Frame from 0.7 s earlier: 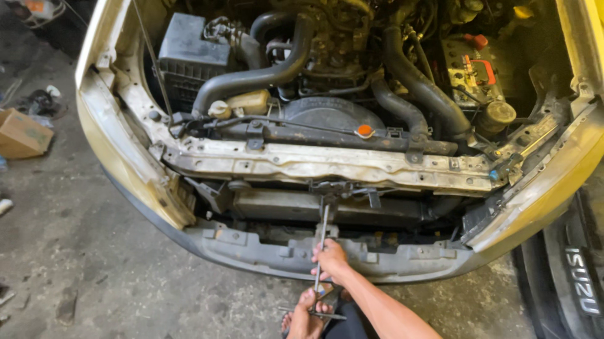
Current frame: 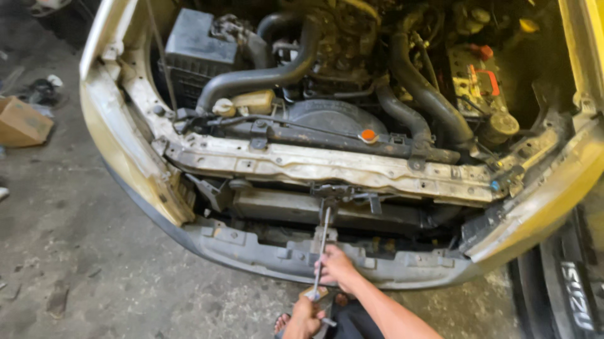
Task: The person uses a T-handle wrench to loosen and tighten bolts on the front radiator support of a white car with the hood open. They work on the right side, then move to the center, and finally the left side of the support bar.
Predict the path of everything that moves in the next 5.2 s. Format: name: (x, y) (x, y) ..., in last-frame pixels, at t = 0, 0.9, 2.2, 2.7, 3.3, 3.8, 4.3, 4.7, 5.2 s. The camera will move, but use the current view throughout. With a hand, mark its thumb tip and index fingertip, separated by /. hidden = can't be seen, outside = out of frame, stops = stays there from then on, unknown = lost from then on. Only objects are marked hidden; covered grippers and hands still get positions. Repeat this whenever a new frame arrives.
left hand: (308, 287)/(318, 285) (306, 290)/(303, 292) (320, 295)/(312, 284) (291, 300)/(288, 294) (306, 293)/(306, 291) (330, 322)/(322, 311) (315, 304)/(315, 305) (315, 312)/(313, 309) (306, 306)/(309, 314)
right hand: (318, 256)/(318, 249) (308, 260)/(309, 254) (319, 280)/(299, 304) (310, 291)/(308, 299) (312, 277)/(310, 271) (317, 276)/(319, 270) (310, 272)/(312, 264) stops

